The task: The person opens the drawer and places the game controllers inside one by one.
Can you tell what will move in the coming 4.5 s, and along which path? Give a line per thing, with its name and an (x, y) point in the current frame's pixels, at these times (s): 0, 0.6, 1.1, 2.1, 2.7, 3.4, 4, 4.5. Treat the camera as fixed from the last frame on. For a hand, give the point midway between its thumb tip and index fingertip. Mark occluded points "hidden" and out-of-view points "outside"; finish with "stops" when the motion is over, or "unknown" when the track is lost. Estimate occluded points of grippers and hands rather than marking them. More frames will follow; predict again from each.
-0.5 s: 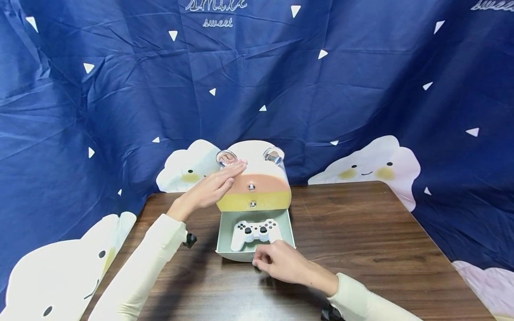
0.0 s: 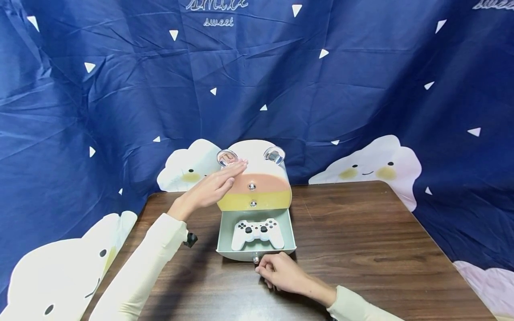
pale green drawer with silver knob: (256, 243) (256, 243) (256, 239) (255, 225) (255, 223) (254, 215) stops
white game controller: (257, 233) (257, 233) (257, 228) (256, 216) (256, 214) hidden hidden hidden
right hand: (263, 272) (261, 269) (259, 259) (259, 239) (258, 235) (256, 221) stops

